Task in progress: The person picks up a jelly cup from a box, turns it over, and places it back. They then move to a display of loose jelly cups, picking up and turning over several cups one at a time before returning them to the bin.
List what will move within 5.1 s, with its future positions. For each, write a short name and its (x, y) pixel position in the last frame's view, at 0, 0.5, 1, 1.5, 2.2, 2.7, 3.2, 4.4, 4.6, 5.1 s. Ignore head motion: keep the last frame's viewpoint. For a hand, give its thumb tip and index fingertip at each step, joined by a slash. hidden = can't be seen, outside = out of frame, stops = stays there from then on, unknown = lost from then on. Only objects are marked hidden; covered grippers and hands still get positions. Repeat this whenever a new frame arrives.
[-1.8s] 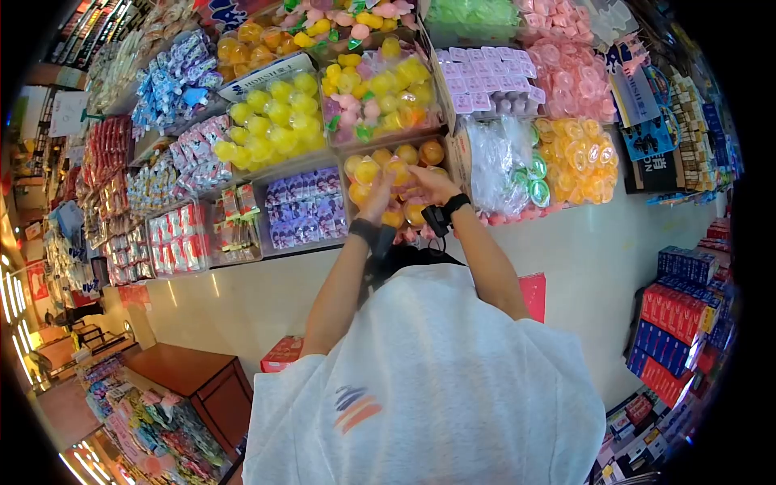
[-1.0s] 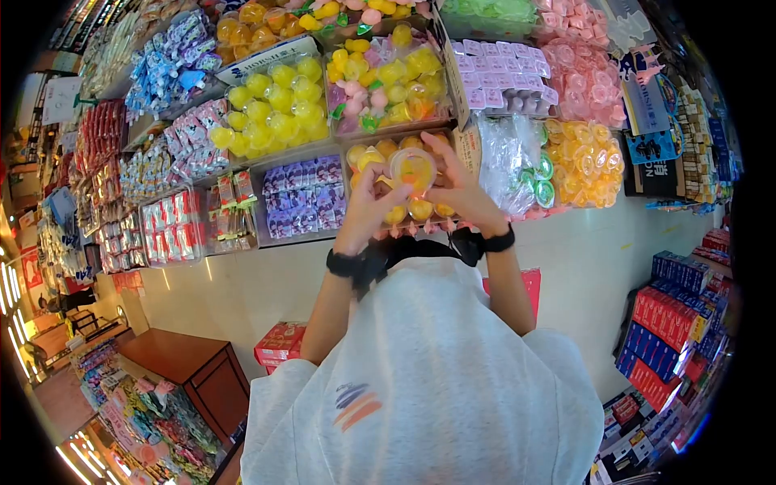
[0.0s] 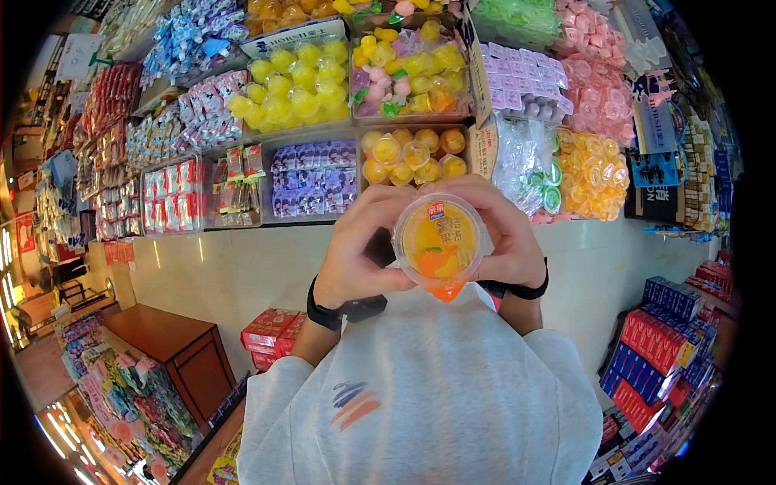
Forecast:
orange jelly cup with orange tab: (440, 240) (432, 254) (426, 260) (435, 269) (448, 272) (443, 285) (447, 266) (427, 268) (406, 269) (271, 367)
left hand: (427, 280)/(416, 205) (418, 291)/(404, 220) (413, 296)/(399, 226) (416, 304)/(407, 232) (422, 300)/(420, 235) (420, 311)/(409, 255) (420, 309)/(397, 258) (417, 306)/(396, 237) (399, 304)/(374, 241) (287, 384)/(250, 352)
right hand: (454, 282)/(438, 195) (448, 294)/(432, 213) (442, 300)/(430, 215) (447, 304)/(432, 227) (462, 304)/(459, 230) (459, 313)/(451, 242) (470, 285)/(467, 227) (446, 307)/(436, 224) (425, 310)/(406, 228) (286, 386)/(247, 345)

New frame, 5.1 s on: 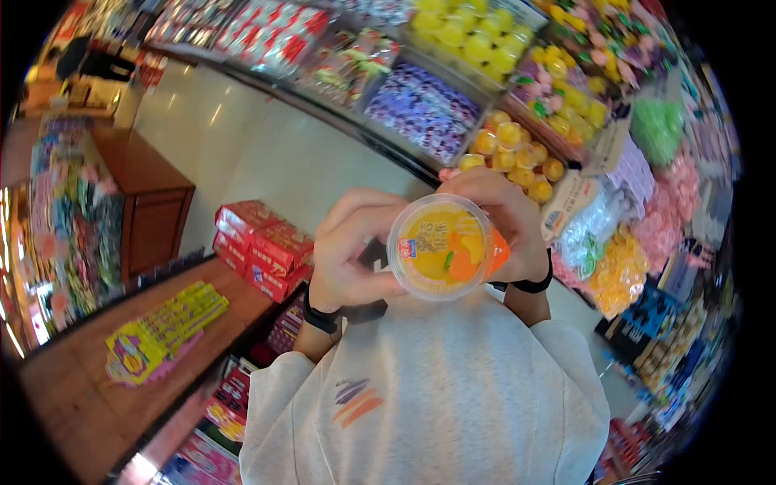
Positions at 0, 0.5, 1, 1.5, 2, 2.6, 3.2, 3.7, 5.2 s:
orange jelly cup with orange tab: (441, 247) (237, 337) (201, 380) (166, 358) (153, 348) (211, 433) outside outside outside
left hand: (424, 283)/(408, 214) (252, 358)/(217, 317) (219, 395)/(190, 378) (183, 368)/(162, 358) (165, 349)/(159, 354) (224, 431)/(216, 435) (304, 483)/outside outside outside
right hand: (453, 283)/(445, 200) (255, 360)/(224, 312) (220, 391)/(186, 367) (176, 363)/(154, 351) (153, 345)/(144, 346) (210, 431)/(203, 431) (296, 484)/outside outside outside

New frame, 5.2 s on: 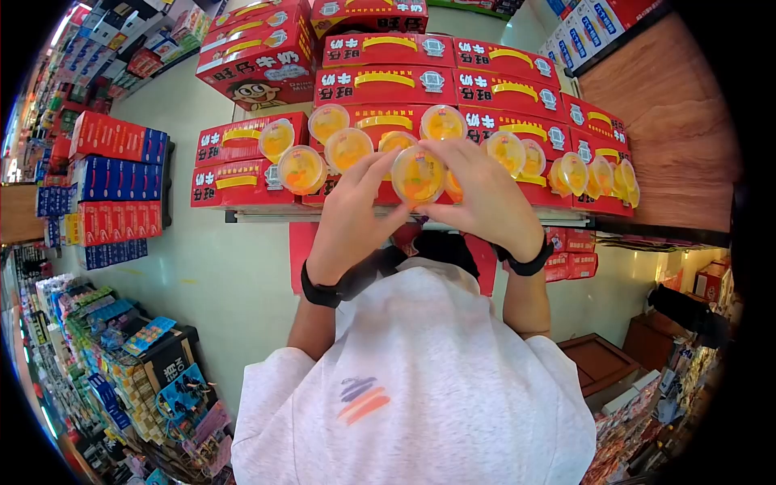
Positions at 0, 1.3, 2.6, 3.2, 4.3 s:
orange jelly cup with orange tab: (418, 176) (390, 147) (467, 216) hidden hidden
left hand: (405, 204)/(399, 153) (358, 172)/(351, 144) (565, 341)/(572, 329) (577, 433)/(579, 430) (559, 453)/(557, 451)
right hand: (429, 209)/(430, 146) (409, 171)/(399, 122) (572, 342)/(574, 329) (578, 438)/(581, 431) (558, 457)/(556, 454)

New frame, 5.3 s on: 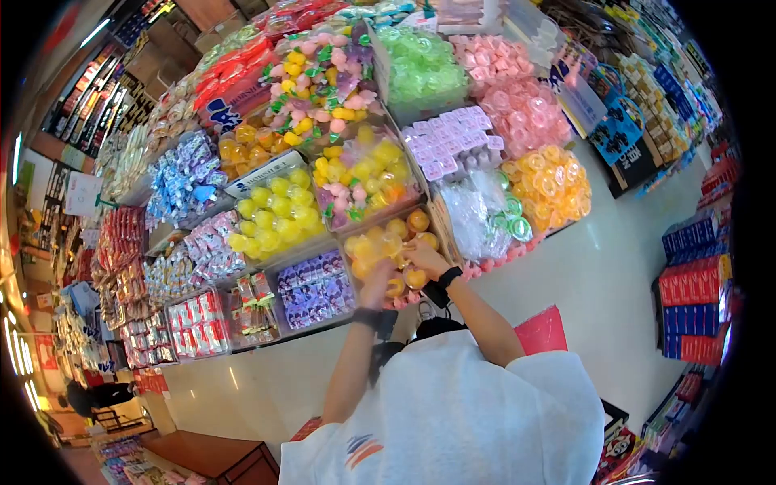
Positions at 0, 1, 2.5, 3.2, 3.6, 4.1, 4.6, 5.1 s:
peach jelly cup with yellow tab: (404, 251) (396, 247) (410, 346) outside outside outside outside outside
left hand: (388, 264)/(393, 262) (386, 251)/(391, 258) (389, 363)/(393, 377) outside outside outside outside outside
right hand: (400, 254)/(402, 253) (407, 242)/(410, 245) (412, 377)/(387, 338) outside outside outside outside outside

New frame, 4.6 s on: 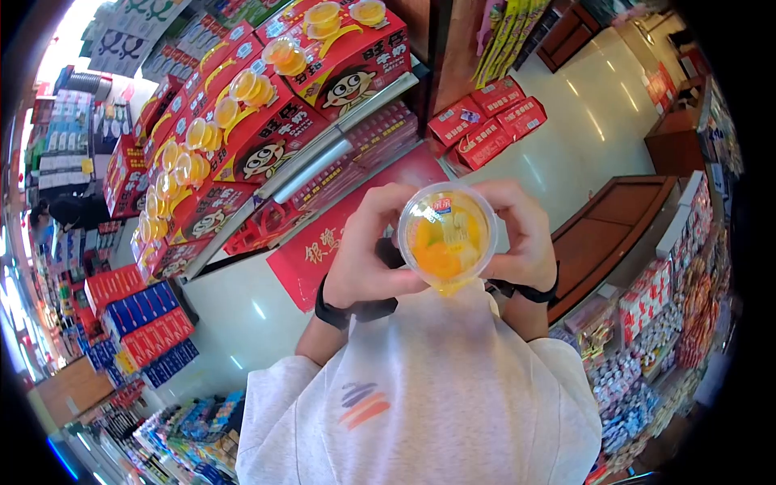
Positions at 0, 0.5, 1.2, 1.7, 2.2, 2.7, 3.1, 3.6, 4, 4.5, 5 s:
peach jelly cup with yellow tab: (447, 235) (372, 286) (184, 335) (160, 338) (128, 282) (114, 234) (107, 235) (110, 236) (116, 232) (127, 229) (127, 228)
left hand: (436, 279)/(413, 196) (377, 324)/(337, 254) (197, 356)/(170, 330) (169, 355)/(151, 335) (136, 297)/(120, 280) (124, 250)/(109, 232) (113, 250)/(105, 230) (114, 247)/(107, 231) (122, 244)/(118, 229) (127, 234)/(128, 226) (126, 232)/(129, 224)
right hand: (458, 274)/(458, 195) (395, 320)/(373, 250) (200, 351)/(175, 317) (170, 347)/(149, 324) (137, 287)/(122, 267) (121, 238)/(110, 219) (114, 240)/(104, 219) (108, 234)/(107, 223) (111, 229)/(111, 221) (123, 222)/(122, 218) (122, 221)/(123, 216)

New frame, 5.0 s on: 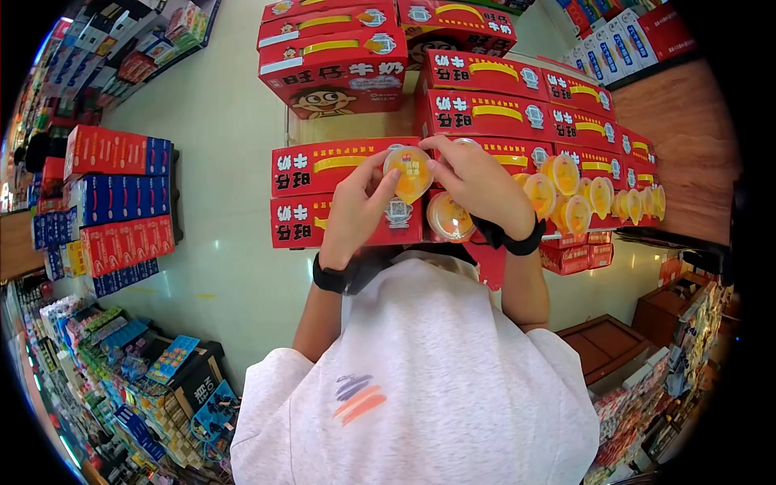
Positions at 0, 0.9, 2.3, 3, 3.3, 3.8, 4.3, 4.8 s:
peach jelly cup with yellow tab: (409, 172) (434, 183) hidden hidden hidden hidden hidden hidden
left hand: (395, 174)/(392, 156) (375, 261)/(365, 261) (581, 440)/(577, 438) (547, 466)/(538, 463) (534, 473)/(524, 467) (516, 476)/(509, 467) (507, 469)/(503, 462) (504, 472)/(502, 466)
right hand: (433, 162)/(429, 148) (474, 381)/(476, 382) (570, 458)/(564, 456) (531, 472)/(531, 465) (508, 483)/(512, 478) (488, 478)/(492, 469) (495, 473)/(496, 464) (494, 470)/(492, 466)

